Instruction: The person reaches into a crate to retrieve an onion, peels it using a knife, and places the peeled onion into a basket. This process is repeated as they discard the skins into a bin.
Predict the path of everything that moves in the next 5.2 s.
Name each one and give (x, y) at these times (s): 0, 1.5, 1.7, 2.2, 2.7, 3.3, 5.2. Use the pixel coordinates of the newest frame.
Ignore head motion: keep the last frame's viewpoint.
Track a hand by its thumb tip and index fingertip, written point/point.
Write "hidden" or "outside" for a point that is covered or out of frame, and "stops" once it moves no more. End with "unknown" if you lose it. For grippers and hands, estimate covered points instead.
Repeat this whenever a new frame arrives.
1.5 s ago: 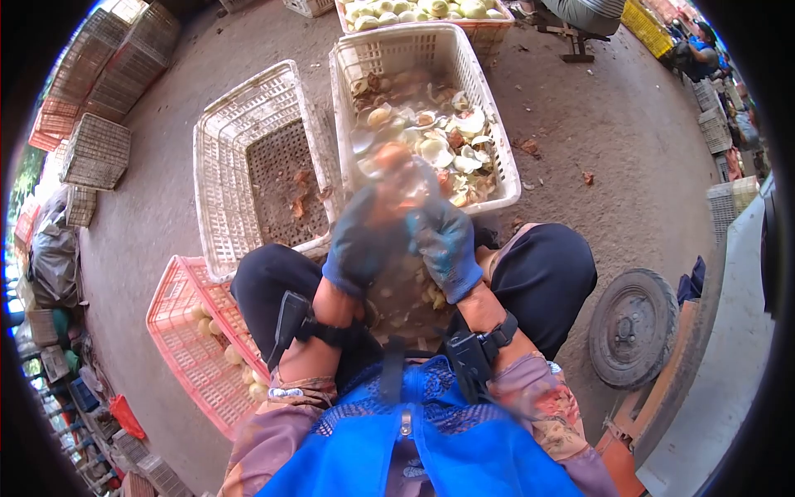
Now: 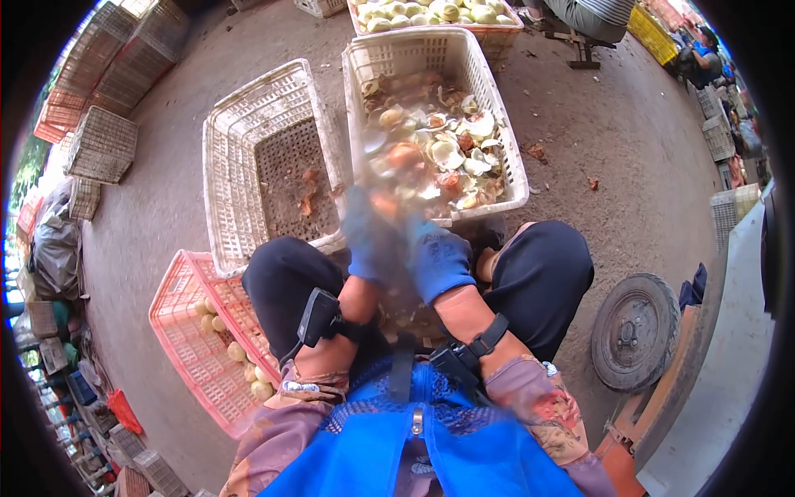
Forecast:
onion: (386, 205) (394, 195) (396, 195) (409, 202) (422, 201) (420, 198) (413, 192)
left hand: (391, 194)/(379, 192) (403, 195)/(391, 181) (398, 199)/(387, 180) (410, 214)/(397, 185) (411, 207)/(416, 182) (411, 201)/(411, 182) (402, 194)/(410, 182)
right hand: (413, 241)/(414, 231) (416, 236)/(418, 224) (414, 239)/(417, 228) (416, 229)/(423, 219) (423, 220)/(427, 203) (433, 224)/(435, 206) (440, 214)/(437, 209)

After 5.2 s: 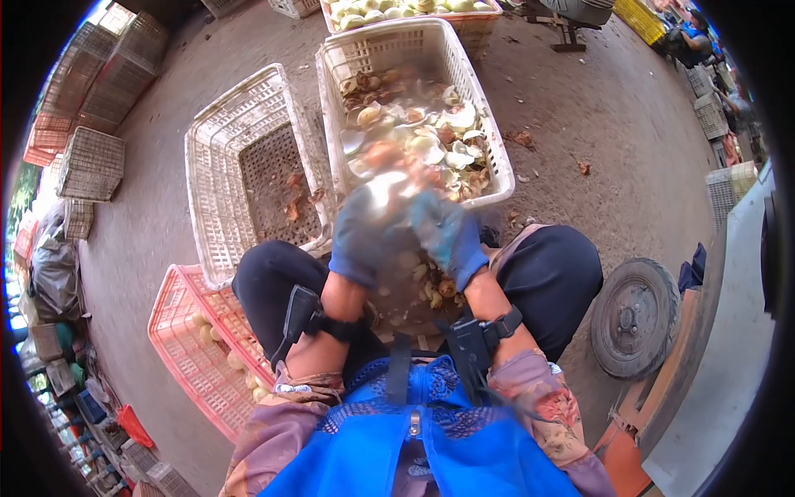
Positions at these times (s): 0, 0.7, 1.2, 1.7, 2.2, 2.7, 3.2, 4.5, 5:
onion: (389, 194) (385, 202) (386, 199) (401, 196) (392, 206) (392, 215) (376, 202) (382, 225) (386, 224)
small metal knife: hidden hidden hidden (441, 175) (464, 171) (448, 168) (422, 183) hidden hidden
left hand: (377, 197)/(385, 184) (369, 193)/(387, 189) (399, 212)/(395, 192) (407, 220)/(400, 185) (399, 223)/(394, 189) (403, 234)/(397, 202) (394, 213)/(384, 188) (393, 236)/(373, 221) (399, 234)/(378, 217)
right hand: (419, 214)/(416, 209) (429, 224)/(425, 198) (434, 212)/(433, 195) (416, 212)/(414, 196) (420, 193)/(420, 187) (417, 201)/(414, 197) (408, 217)/(402, 196) (407, 253)/(402, 238) (404, 252)/(400, 239)

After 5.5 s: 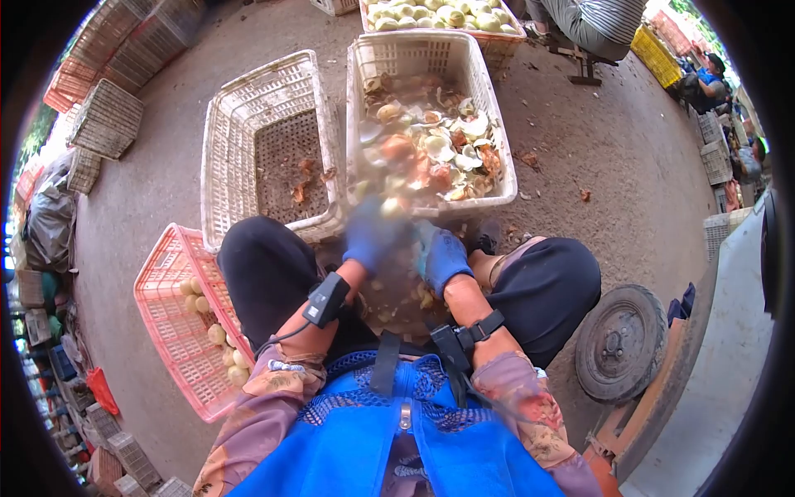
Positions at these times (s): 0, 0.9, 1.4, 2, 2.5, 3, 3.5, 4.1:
onion: (394, 209) (411, 215) (415, 218) (405, 215) (394, 207) (403, 209) (410, 214) (399, 205)
left hand: (400, 216)/(389, 206) (414, 231)/(404, 204) (402, 233)/(409, 209) (410, 234)/(397, 199) (404, 221)/(397, 200) (413, 231)/(413, 213) (413, 231)/(407, 197) (408, 229)/(399, 196)
right hand: (414, 242)/(416, 233) (426, 216)/(429, 205) (423, 218)/(432, 217) (451, 206)/(452, 206) (423, 232)/(423, 215) (428, 224)/(425, 215) (434, 214)/(436, 209) (438, 218)/(443, 189)

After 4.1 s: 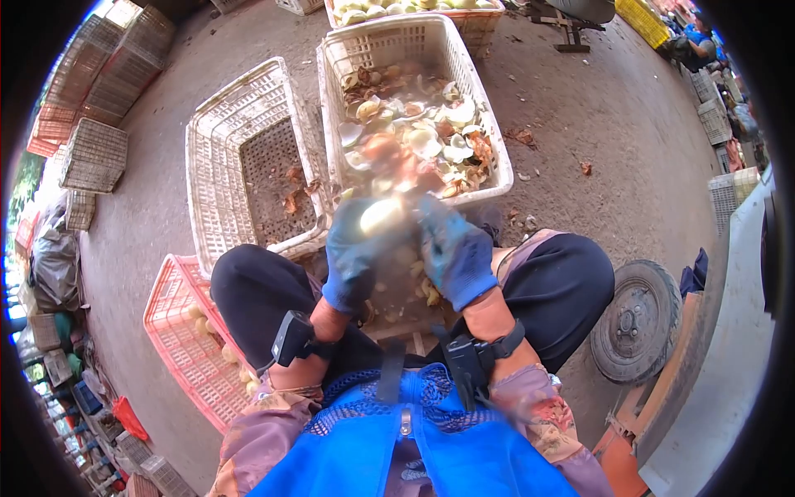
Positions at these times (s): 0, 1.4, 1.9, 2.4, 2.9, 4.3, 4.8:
onion: (383, 217) (381, 209) (386, 214) (402, 211) (405, 205) (400, 203) (405, 218)
left hand: (396, 242)/(382, 207) (386, 229)/(377, 198) (391, 226)/(387, 210) (406, 225)/(395, 209) (410, 229)/(403, 204) (412, 224)/(409, 202) (410, 233)/(413, 201)
right hand: (425, 228)/(428, 196) (428, 226)/(421, 215) (428, 235)/(431, 215) (433, 236)/(433, 214) (444, 207)/(438, 207) (443, 214)/(443, 198) (433, 218)/(430, 195)

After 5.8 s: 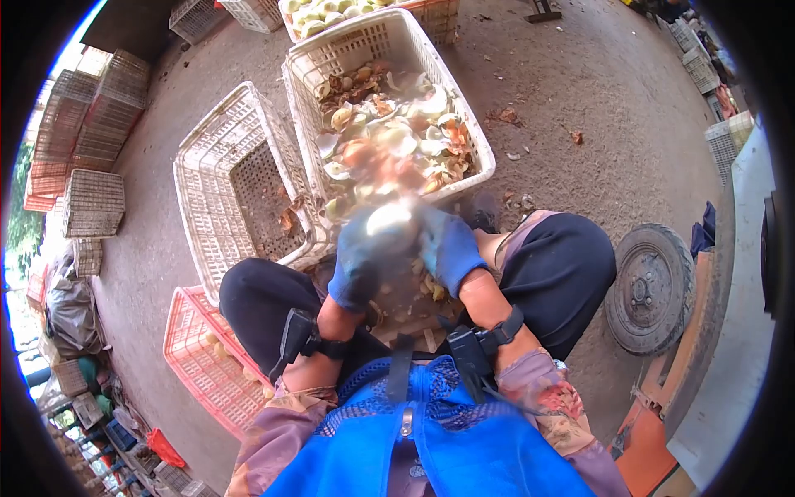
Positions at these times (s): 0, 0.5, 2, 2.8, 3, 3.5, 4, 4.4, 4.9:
left hand: (393, 234)/(391, 208) (389, 242)/(384, 211) (394, 233)/(386, 196) (411, 245)/(408, 217) (404, 242)/(398, 211) (401, 244)/(398, 210) (406, 240)/(400, 208) (392, 238)/(388, 214) (391, 243)/(395, 219)
right hand: (412, 221)/(415, 210) (404, 229)/(402, 217) (435, 214)/(430, 197) (420, 218)/(420, 215) (419, 215)/(414, 214) (448, 207)/(445, 178) (435, 228)/(424, 201) (429, 235)/(425, 212) (419, 224)/(427, 216)

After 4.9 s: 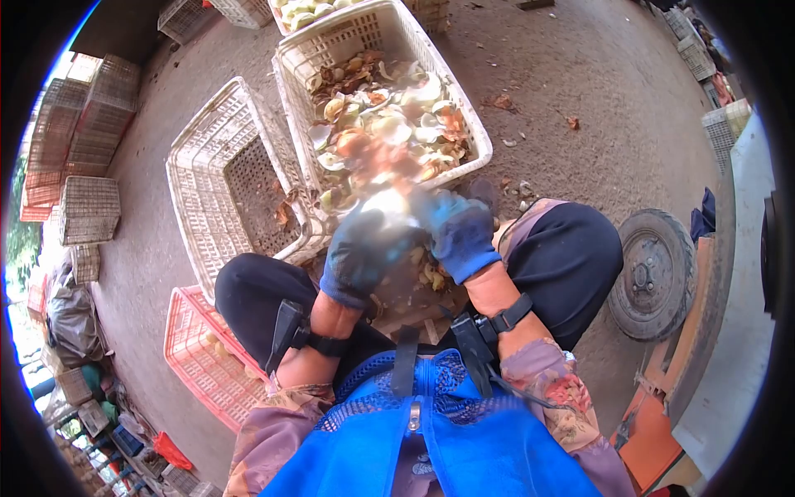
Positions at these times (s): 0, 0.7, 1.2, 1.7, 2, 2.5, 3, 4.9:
onion: (386, 207) (384, 210) (382, 214) (378, 214) (377, 223) (407, 338) (379, 390) hidden
small metal knife: hidden hidden hidden hidden hidden (486, 255) hidden (398, 312)
left hand: (388, 231)/(391, 207) (404, 240)/(394, 208) (381, 221)/(386, 216) (367, 215)/(380, 205) (399, 250)/(380, 198) (418, 338)/(347, 288) (403, 379)/(335, 381) (245, 370)/(246, 364)
right hand: (416, 211)/(424, 203) (406, 217)/(400, 207) (409, 242)/(405, 217) (417, 217)/(418, 198) (411, 223)/(405, 205) (433, 272)/(420, 242) (396, 372)/(380, 319) (403, 338)/(399, 321)

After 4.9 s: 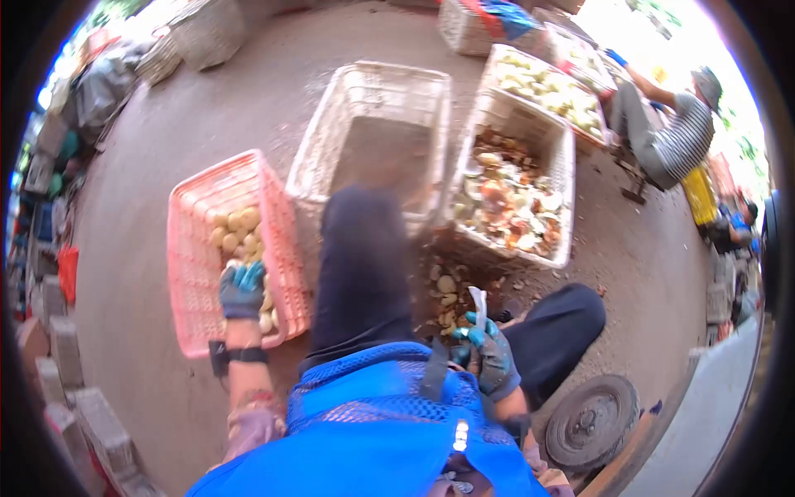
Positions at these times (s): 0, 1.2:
small metal knife: (479, 311) (537, 269)
left hand: (245, 269)/(248, 265) (367, 199)/(367, 196)
right hand: (474, 330)/(468, 319) (525, 280)/(527, 278)

